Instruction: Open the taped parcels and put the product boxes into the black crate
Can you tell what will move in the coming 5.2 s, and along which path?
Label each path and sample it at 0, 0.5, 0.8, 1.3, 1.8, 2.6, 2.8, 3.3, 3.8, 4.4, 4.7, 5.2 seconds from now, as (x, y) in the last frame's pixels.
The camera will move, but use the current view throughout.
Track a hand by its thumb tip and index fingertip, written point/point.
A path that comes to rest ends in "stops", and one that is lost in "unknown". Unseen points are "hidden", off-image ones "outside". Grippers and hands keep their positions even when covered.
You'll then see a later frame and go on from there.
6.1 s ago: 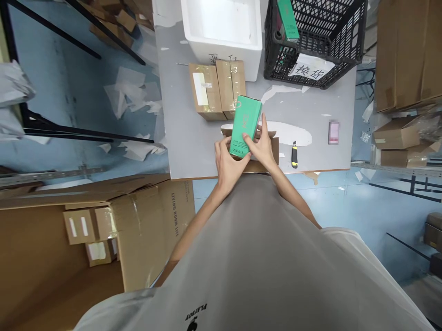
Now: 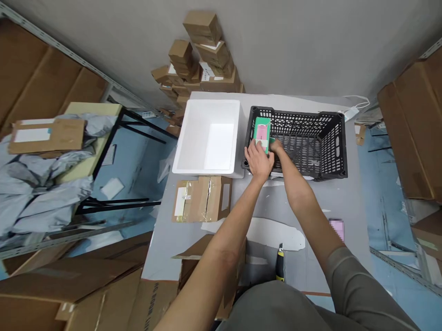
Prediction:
green product box with pink picture: (262, 133) (262, 135) (259, 133) (271, 143) stops
open cardboard box with padding: (204, 271) (204, 271) (204, 271) (204, 271) (204, 271) (252, 298) (267, 313) outside (376, 304) (343, 279) stops
left hand: (268, 154)/(262, 141) (267, 156)/(261, 143) (268, 151)/(262, 141) (255, 174)/(253, 164) (163, 270)/(172, 269) (209, 319)/(225, 305) outside/(238, 316) outside outside/(365, 308) outside/(309, 325) outside outside

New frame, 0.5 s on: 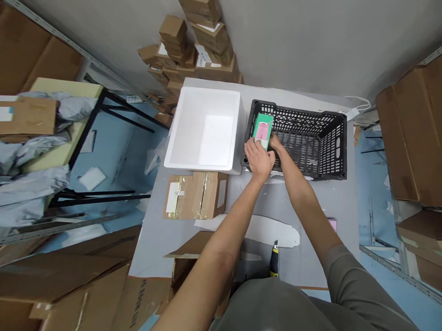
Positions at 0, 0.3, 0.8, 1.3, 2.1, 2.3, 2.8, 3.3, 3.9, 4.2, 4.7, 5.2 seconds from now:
green product box with pink picture: (262, 131) (259, 128) (273, 140) stops
open cardboard box with padding: (193, 267) (193, 267) (193, 267) (193, 267) (246, 296) (260, 309) (337, 329) (359, 295) (330, 272) stops
left hand: (268, 153)/(261, 139) (268, 149)/(263, 138) (256, 173)/(255, 162) (153, 269)/(163, 267) (203, 317)/(218, 302) (221, 329)/(231, 311) outside (362, 324)/(350, 299) (305, 325)/(300, 317) outside outside outside
right hand: (263, 133)/(262, 132) (267, 132)/(267, 128) (274, 171)/(272, 159) (244, 268)/(245, 267) outside/(273, 328) outside outside outside (351, 313)/(347, 310) outside/(286, 315) outside outside

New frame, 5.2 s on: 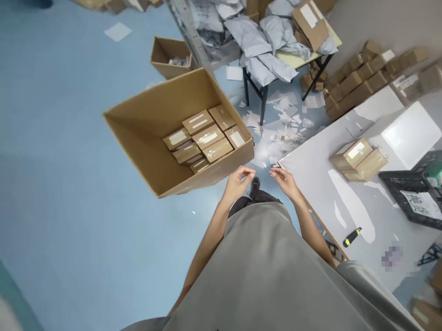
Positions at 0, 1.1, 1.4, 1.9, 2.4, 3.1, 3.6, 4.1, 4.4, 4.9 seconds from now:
taped parcel with white labels: (352, 155) (352, 155) (352, 155) (351, 150) (349, 152) (329, 181) (336, 207) (332, 205) (337, 208) (350, 195)
left hand: (255, 173)/(253, 174) (336, 173)/(333, 156) (348, 175)/(345, 154) (346, 166)/(339, 153) (345, 167)/(342, 151) (315, 192)/(320, 175) (320, 206)/(336, 199) (318, 206)/(321, 190) (325, 207)/(325, 199) (341, 192)/(332, 187)
right hand: (269, 173)/(268, 171) (337, 195)/(335, 192) (353, 211)/(350, 205) (354, 216)/(349, 212) (351, 212)/(346, 209) (342, 207)/(342, 203) (336, 221)/(338, 213) (333, 224)/(336, 218) (341, 223)/(338, 219) (359, 215)/(350, 208)

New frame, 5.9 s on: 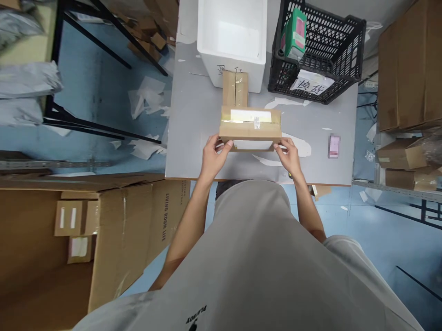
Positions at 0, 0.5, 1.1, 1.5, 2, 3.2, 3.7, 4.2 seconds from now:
taped parcel with white labels: (251, 127) (252, 166) (252, 166) (252, 167) (251, 167) (251, 166) (253, 163) (252, 162)
left hand: (231, 142)/(227, 134) (240, 164)/(238, 165) (230, 139)/(224, 137) (224, 143)/(223, 142) (225, 141)/(225, 138) (239, 144)/(237, 146) (238, 168)/(239, 169) (234, 164)/(234, 161)
right hand: (275, 143)/(271, 139) (269, 161)/(269, 170) (267, 164)/(268, 165) (267, 165)/(268, 165) (267, 165)/(268, 165) (267, 164)/(267, 164) (265, 178)/(266, 169) (270, 162)/(268, 163)

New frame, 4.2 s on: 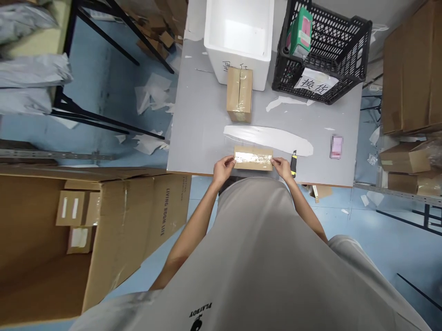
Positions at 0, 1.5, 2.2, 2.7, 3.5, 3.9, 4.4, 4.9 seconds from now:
taped parcel with white labels: (253, 159) (252, 153) (248, 157) (249, 154) (249, 155) (243, 160) (255, 163) (261, 160)
left hand: (236, 160)/(236, 157) (236, 168)/(236, 164) (225, 161)/(226, 158) (235, 166)/(234, 162) (239, 164)/(234, 164) (226, 158)/(224, 157) (233, 157)/(232, 154) (254, 162)/(249, 159)
right hand: (271, 160)/(269, 161) (270, 166)/(266, 164) (270, 162)/(267, 158) (264, 165)/(262, 163) (262, 170)/(262, 165) (258, 158)/(262, 166) (272, 161)/(275, 165) (269, 158)/(268, 157)

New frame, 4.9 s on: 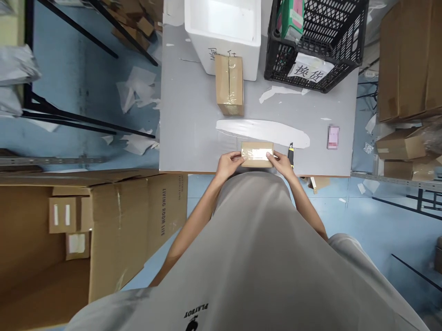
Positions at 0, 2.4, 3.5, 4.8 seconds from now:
taped parcel with white labels: (257, 154) (264, 151) (231, 148) (209, 150)
left hand: (249, 157)/(244, 154) (259, 158)/(252, 152) unknown

